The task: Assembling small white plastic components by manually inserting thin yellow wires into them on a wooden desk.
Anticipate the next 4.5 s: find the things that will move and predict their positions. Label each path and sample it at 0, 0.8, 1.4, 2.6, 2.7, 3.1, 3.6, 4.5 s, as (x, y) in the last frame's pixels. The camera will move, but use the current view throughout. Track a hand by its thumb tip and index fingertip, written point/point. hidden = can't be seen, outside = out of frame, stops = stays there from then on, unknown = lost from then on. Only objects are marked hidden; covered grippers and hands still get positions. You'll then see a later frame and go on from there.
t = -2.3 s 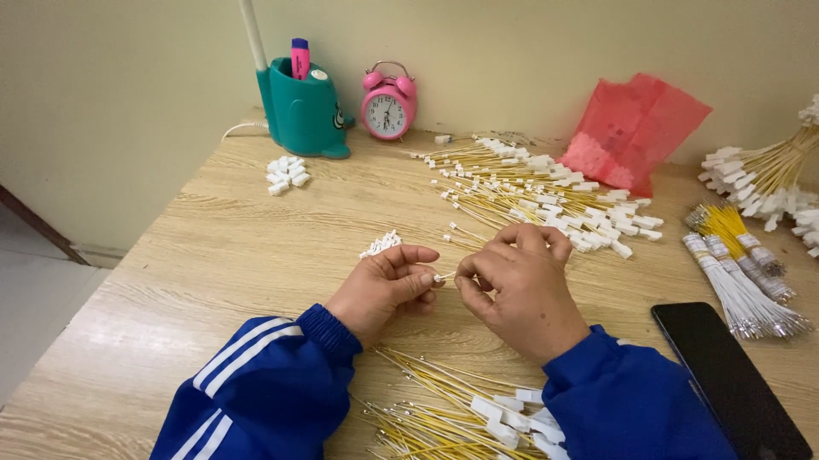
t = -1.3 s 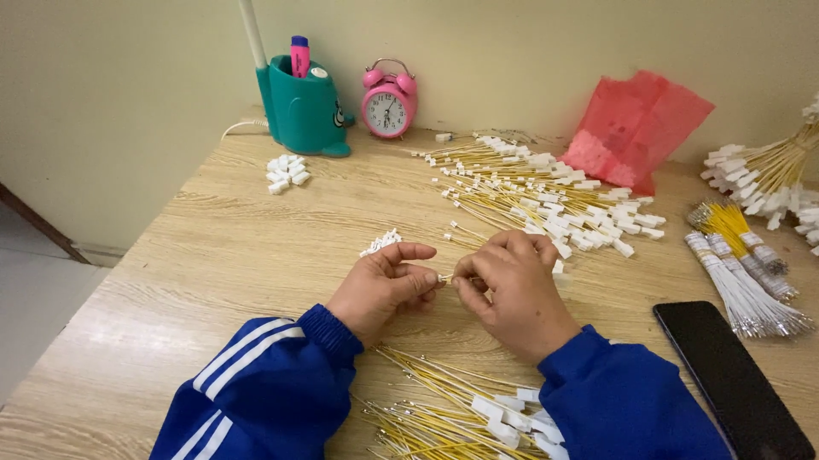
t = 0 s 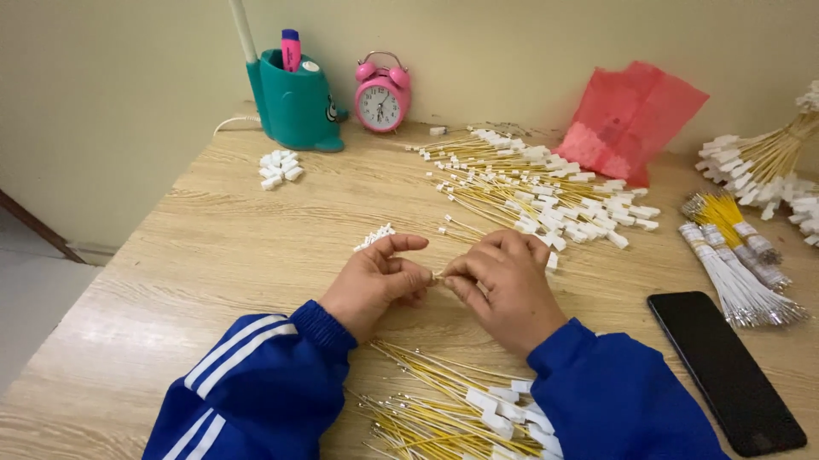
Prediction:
yellow and white wire pair with white plug: (442, 275) (493, 270) (493, 270) (449, 260) (461, 246) hidden hidden hidden
small white connector: (433, 275) hidden hidden (429, 258) (437, 244) hidden hidden hidden
yellow and white wire pair with white plug: hidden hidden (500, 279) hidden hidden hidden hidden (460, 281)
left hand: (428, 279)/(422, 246) (428, 274)/(435, 259) (414, 249)/(433, 259) (373, 223)/(374, 213) (360, 232)/(364, 223) (376, 256)/(381, 249) (379, 268)/(381, 266) (392, 266)/(394, 262)
right hand: (448, 277)/(450, 278) (554, 387)/(540, 373) (577, 302)/(562, 300) (455, 276)/(454, 281) (461, 262)/(462, 263) (474, 251)/(470, 250) (452, 276)/(452, 275) (465, 280)/(465, 283)

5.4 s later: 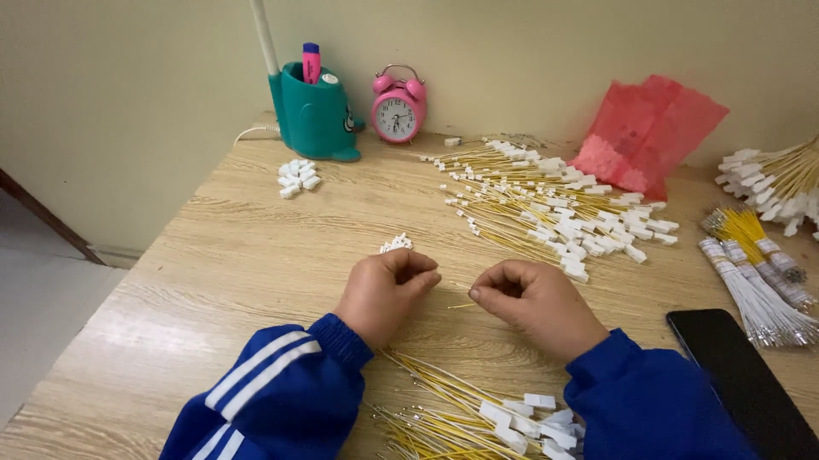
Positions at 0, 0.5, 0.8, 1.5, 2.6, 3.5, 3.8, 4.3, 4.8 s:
yellow and white wire pair with white plug: (467, 299) (469, 291) (470, 287) (474, 285) (466, 285) (467, 274) stops
small white connector: (436, 270) (445, 272) (446, 272) (450, 277) stops
left hand: (436, 276)/(435, 267) (439, 272)/(444, 262) (446, 276)/(447, 265) (448, 279)/(451, 270) stops
right hand: (478, 296)/(475, 289) (477, 288)/(479, 284) (477, 286)/(478, 282) (481, 281)/(484, 284) (471, 288)/(469, 283) (473, 280)/(477, 286) stops

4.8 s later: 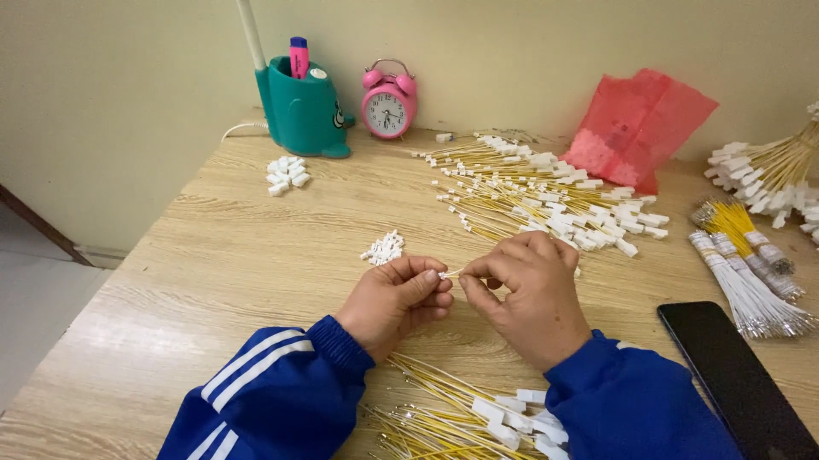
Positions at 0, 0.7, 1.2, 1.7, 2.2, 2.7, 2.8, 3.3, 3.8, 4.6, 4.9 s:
yellow and white wire pair with white plug: (458, 273) (458, 275) (480, 260) (505, 251) hidden hidden hidden hidden hidden hidden hidden
small white connector: (443, 275) (446, 278) (459, 255) (479, 241) hidden hidden hidden hidden hidden hidden hidden
yellow and white wire pair with white plug: hidden hidden hidden hidden hidden hidden hidden hidden (510, 342) (488, 285) (485, 289)
left hand: (436, 273)/(443, 269) (441, 277)/(445, 271) (439, 274)/(443, 262) (438, 276)/(442, 259) (234, 312)/(254, 283) (127, 249)/(131, 230) (224, 266)/(236, 249) (431, 293)/(440, 285) (431, 296)/(438, 292) (419, 276)/(431, 282) (425, 294)/(431, 285)
right hand: (465, 274)/(468, 281) (459, 277)/(464, 284) (478, 264)/(478, 259) (507, 236)/(506, 233) (771, 284)/(715, 227) outside outside (524, 398)/(517, 377) (566, 339)/(557, 323) (558, 288)/(550, 270) (550, 295)/(543, 278)

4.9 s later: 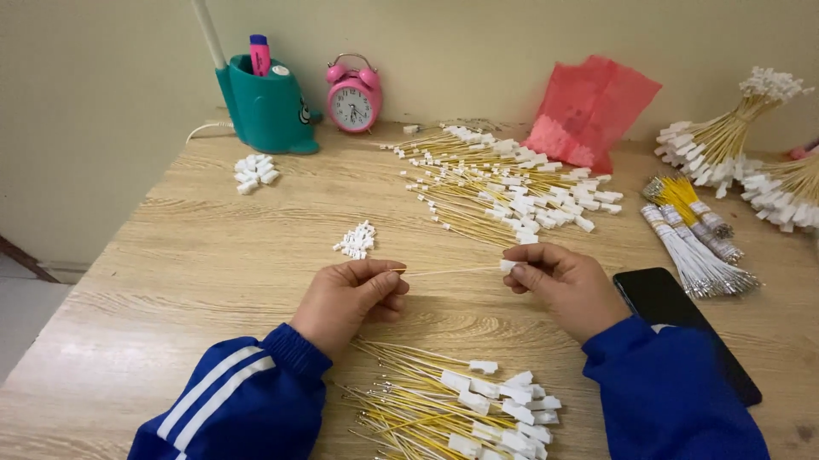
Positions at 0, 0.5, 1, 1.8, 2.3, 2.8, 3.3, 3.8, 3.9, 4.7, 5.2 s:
yellow and white wire pair with white plug: (454, 270) (455, 262) (456, 267) (425, 276) hidden hidden hidden (446, 268) (443, 252) (444, 239) (445, 240)
left hand: (398, 278)/(404, 270) (390, 267)/(397, 256) (392, 274)/(395, 260) (415, 279)/(420, 259) (333, 248)/(338, 236) (370, 250)/(370, 239) (398, 255)/(399, 248) (420, 256)/(421, 241) (419, 246)/(421, 233) stops
right hand: (515, 271)/(509, 256) (513, 269)/(515, 249) (510, 279)/(510, 256) (430, 270)/(428, 268) (446, 265)/(446, 268) (444, 270)/(444, 273) (449, 274)/(446, 269) (449, 260)/(448, 254) (448, 245)/(448, 240) (446, 237)/(448, 238) (446, 236)/(446, 241)

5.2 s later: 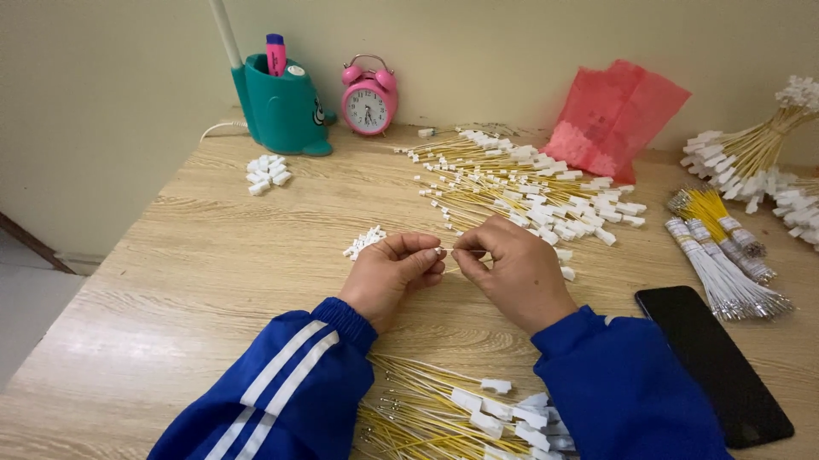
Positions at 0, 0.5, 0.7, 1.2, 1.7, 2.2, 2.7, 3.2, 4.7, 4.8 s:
yellow and white wire pair with white plug: (443, 371) (443, 371) (443, 371) (443, 371) (443, 371) (443, 371) (443, 371) (443, 371) (478, 270) (480, 263)
left hand: (436, 254)/(436, 243) (438, 258)/(439, 248) (430, 251)/(432, 243) (428, 252)/(430, 243) (432, 254)/(434, 246) (431, 255)/(433, 246) (434, 257)/(437, 248) (420, 250)/(422, 240) (412, 235)/(436, 251) (419, 241)/(438, 253)
right hand: (459, 247)/(458, 252) (454, 253)/(453, 255) (452, 248)/(445, 250) (449, 260)/(449, 262) (458, 254)/(460, 254) (460, 250)/(460, 253) (454, 255)/(454, 256) (472, 258)/(461, 246) (552, 276)/(551, 281) (556, 269)/(555, 275)

